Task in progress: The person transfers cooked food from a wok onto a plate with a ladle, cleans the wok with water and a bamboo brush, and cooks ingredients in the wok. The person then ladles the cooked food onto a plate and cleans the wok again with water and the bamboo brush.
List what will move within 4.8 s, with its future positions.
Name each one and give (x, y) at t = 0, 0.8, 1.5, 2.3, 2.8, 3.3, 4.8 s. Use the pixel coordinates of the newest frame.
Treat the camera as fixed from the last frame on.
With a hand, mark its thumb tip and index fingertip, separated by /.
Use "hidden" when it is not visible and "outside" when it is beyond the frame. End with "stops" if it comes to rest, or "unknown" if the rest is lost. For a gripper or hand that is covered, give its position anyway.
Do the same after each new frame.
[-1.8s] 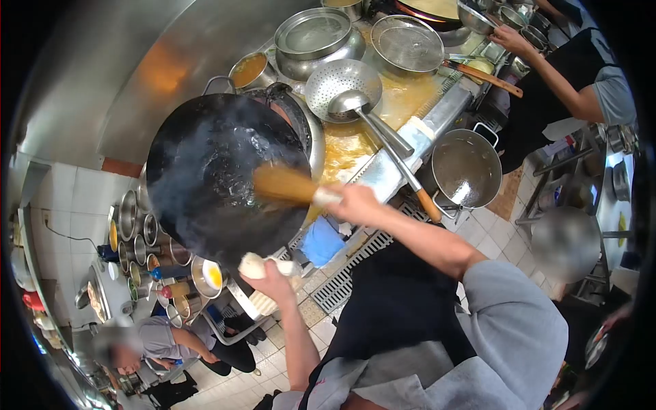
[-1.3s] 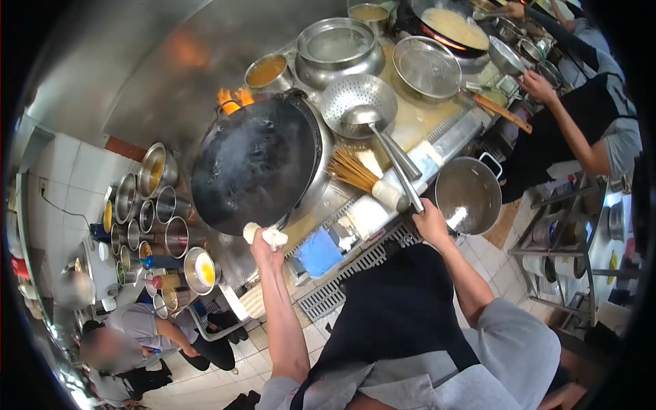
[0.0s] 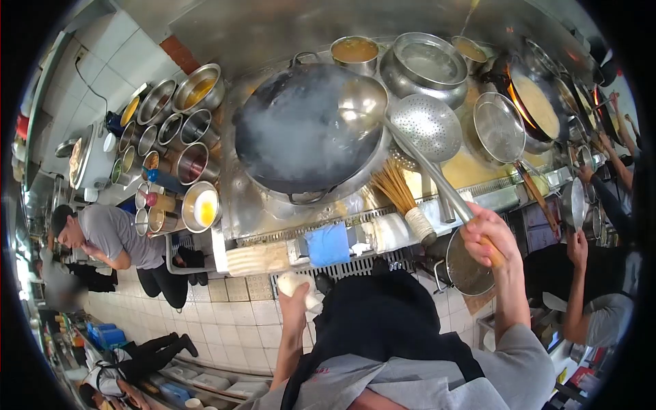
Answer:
bamboo wok brush: (404, 202) (404, 202) (404, 202) (402, 197) (322, 135) (328, 150) (338, 132)
steel ladle with wooden handle: (422, 164) (458, 114) (372, 198) (263, 199) (278, 212) (279, 218) (266, 219)
white wadded cloth: (298, 289) (310, 314) (273, 304) (274, 251) (251, 246) (262, 249) (264, 293)
left hand: (305, 284)/(296, 275) (311, 307)/(308, 301) (272, 298)/(276, 291) (279, 263)/(277, 236) (246, 245)/(269, 229) (264, 253)/(276, 231) (273, 304)/(263, 275)
right hand: (472, 226)/(455, 202) (486, 150)/(468, 138) (424, 275)/(413, 238) (414, 226)/(420, 216) (356, 167)/(352, 144) (357, 153)/(347, 137) (365, 152)/(361, 147)

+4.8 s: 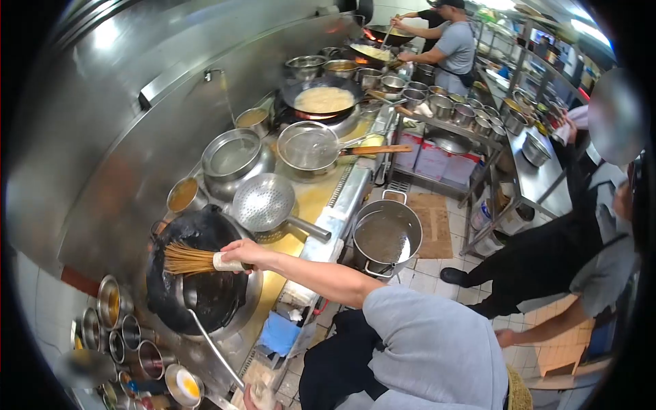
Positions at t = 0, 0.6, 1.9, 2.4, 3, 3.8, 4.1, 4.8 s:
bamboo wok brush: (205, 260) (314, 221) (186, 258) (182, 240) (173, 276) (174, 247) (199, 265) (168, 265)
steel ladle with wooden handle: (213, 348) hidden (294, 244) stops
white wadded cloth: (262, 396) (280, 282) outside outside outside outside outside (257, 408)
left hand: (277, 398)/(248, 385) (286, 291)/(272, 270) outside outside outside outside outside (257, 406)/(246, 407)
right hand: (223, 256)/(222, 256) (331, 247)/(331, 237) (194, 261)/(195, 255) (187, 245)/(192, 240) (184, 279)/(184, 274) (178, 249)/(185, 245) (209, 264)/(209, 256) (179, 269)/(179, 263)

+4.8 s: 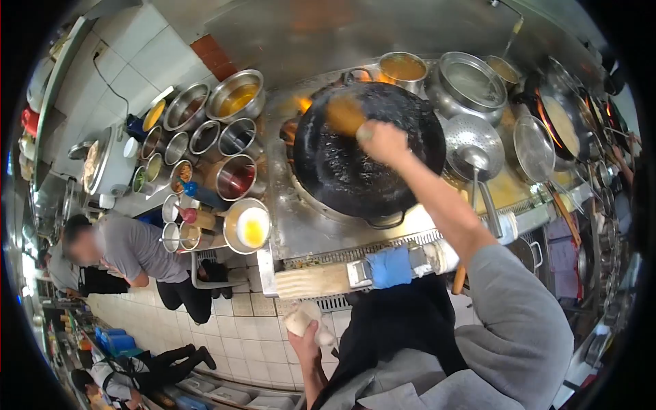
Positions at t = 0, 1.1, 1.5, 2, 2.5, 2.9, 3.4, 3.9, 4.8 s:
black wok: (369, 150) (369, 150) (368, 149) (366, 153) (360, 145) (370, 153) (357, 163) (372, 149) (365, 146)
bamboo wok brush: (352, 120) (339, 161) (363, 121) (448, 114) (415, 220) (415, 147) (464, 222) (454, 232) (454, 232)
steel ladle with wooden handle: (472, 210) (472, 210) (472, 210) (472, 210) (472, 210) (472, 210) (472, 210) (484, 206) (244, 114)
white wadded cloth: (309, 322) (357, 258) (379, 230) (367, 226) (335, 223) (355, 279) (341, 238) (357, 228) (314, 279)
left hand: (313, 323)/(297, 309) (360, 252)/(358, 245) (372, 217)/(382, 218) (372, 219)/(370, 216) (351, 222)/(341, 201) (373, 280)/(348, 263) (348, 233)/(348, 230) (364, 221)/(364, 220) (292, 307)/(271, 283)
right hand: (367, 137)/(370, 131) (365, 182)/(363, 166) (383, 137)/(387, 136) (475, 150)/(477, 134) (440, 271)/(443, 249) (433, 204)/(440, 184) (479, 247)/(488, 236) (480, 268)/(483, 267) (230, 135)/(234, 137)

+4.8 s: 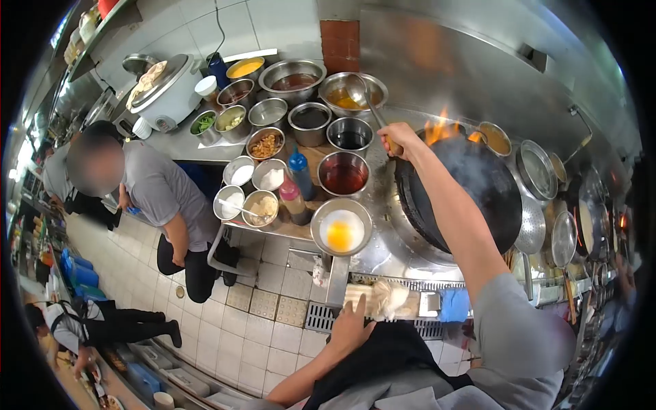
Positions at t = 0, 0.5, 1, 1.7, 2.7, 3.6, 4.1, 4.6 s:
steel ladle with wooden handle: (375, 116) (421, 140) (488, 229) (358, 135) (238, 98) (245, 104) (278, 91) (441, 211)
left hand: (374, 322)/(361, 294) (315, 351)/(304, 341) (298, 368)/(290, 361) (257, 322)/(252, 321) (238, 307)/(237, 307) (194, 221)/(196, 218) (217, 119)/(217, 114) (242, 119)/(242, 120)
right hand: (379, 131)/(383, 135) (441, 169)/(432, 165) (492, 276)/(492, 271) (352, 172)/(342, 157) (226, 93)/(228, 96) (234, 100)/(229, 103) (263, 101)/(249, 98) (410, 242)/(411, 227)

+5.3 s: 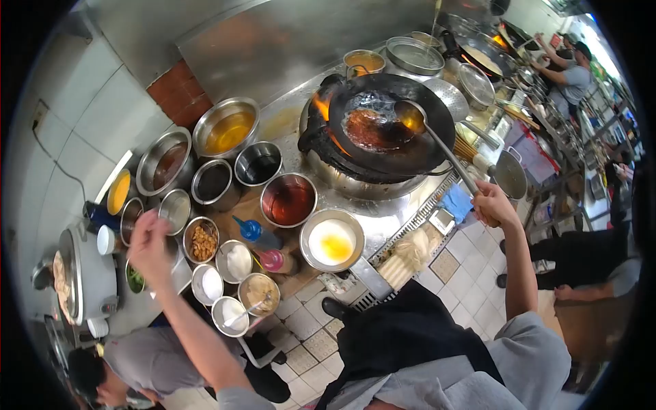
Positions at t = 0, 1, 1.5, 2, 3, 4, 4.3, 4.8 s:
steel ladle with wooden handle: (449, 157) (469, 176) hidden hidden (474, 102) (454, 95) (437, 196) (421, 231)
shallow steel bowl: hidden outside outside outside (450, 250) (418, 295) (389, 290) (380, 280)
left hand: (161, 223)/(154, 212) (436, 351)/(428, 350) (522, 409)/(519, 409) (523, 409)/outside (467, 271)/(467, 275) (439, 312)/(441, 312) (404, 309)/(406, 312) (388, 302)/(390, 305)
right hand: (475, 201)/(469, 187) (473, 206)/(474, 204) (462, 204)/(465, 204) (472, 189)/(467, 187) (498, 139)/(487, 129) (485, 123)/(470, 115) (483, 204)/(459, 194) (474, 233)/(451, 222)

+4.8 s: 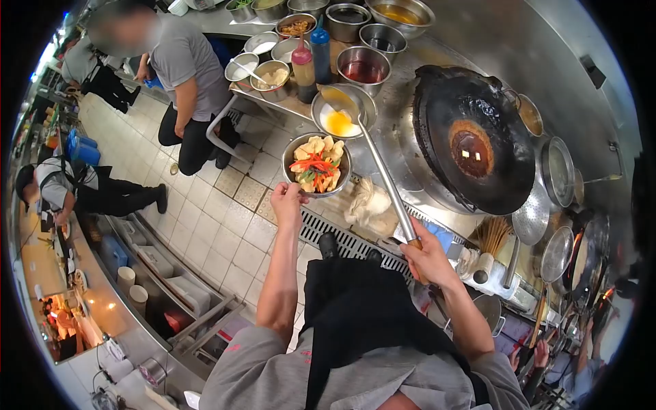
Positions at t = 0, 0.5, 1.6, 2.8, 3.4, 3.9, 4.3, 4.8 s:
steel ladle with wooden handle: (381, 174) (380, 174) (511, 207) (503, 218) (515, 221) (511, 229) (493, 241) (490, 243)
shallow steel bowl: (317, 165) (314, 163) (316, 179) (383, 175) (484, 151) (508, 137) (450, 161) (170, 359)
left hand: (297, 183)/(294, 187) (294, 181)/(292, 186) (290, 199)/(285, 203) (351, 189)/(347, 193) (474, 147)/(469, 151) (500, 153)/(494, 150) (428, 181)/(424, 185) (180, 367)/(184, 368)
right hand: (402, 247)/(406, 215) (412, 247)/(411, 218) (494, 255)/(497, 239) (489, 271)/(492, 250) (492, 274)/(499, 253) (483, 294)/(497, 275) (467, 285)/(483, 270) (460, 273)/(476, 260)

